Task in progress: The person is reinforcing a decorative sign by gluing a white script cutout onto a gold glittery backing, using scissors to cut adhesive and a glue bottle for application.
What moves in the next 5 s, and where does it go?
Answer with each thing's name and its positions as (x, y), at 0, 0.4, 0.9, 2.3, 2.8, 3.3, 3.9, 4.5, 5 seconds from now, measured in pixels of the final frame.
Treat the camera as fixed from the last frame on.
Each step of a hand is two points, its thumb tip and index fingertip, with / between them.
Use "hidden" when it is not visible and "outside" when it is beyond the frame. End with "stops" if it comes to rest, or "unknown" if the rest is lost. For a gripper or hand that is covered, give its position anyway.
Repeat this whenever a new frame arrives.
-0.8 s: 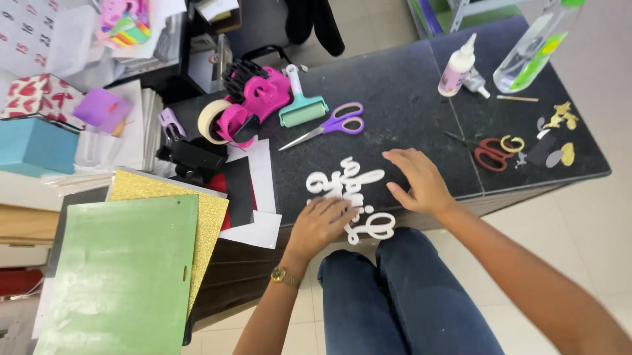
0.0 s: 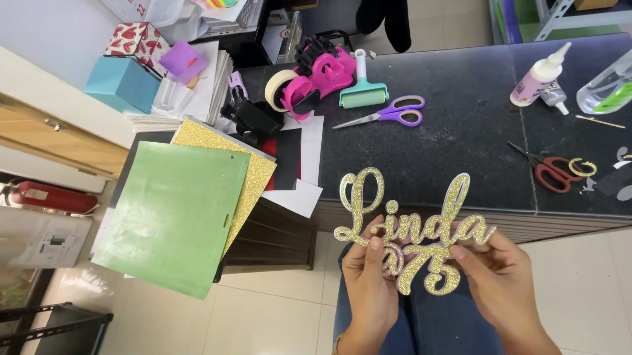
gold glitter "Linda @75" sign with white back: (415, 235) (410, 233) (392, 208) (198, 83) (388, 123) (390, 124) (399, 174) (400, 161) (400, 161)
left hand: (377, 240)/(383, 217) (381, 237)/(383, 218) (392, 224)/(388, 220) (196, 98)/(194, 99) (382, 136)/(386, 122) (440, 126)/(439, 116) (359, 182)/(378, 157) (392, 186)/(398, 159) (398, 202)/(401, 166)
right hand: (455, 250)/(456, 227) (451, 251)/(453, 222) (432, 235)/(442, 209) unknown

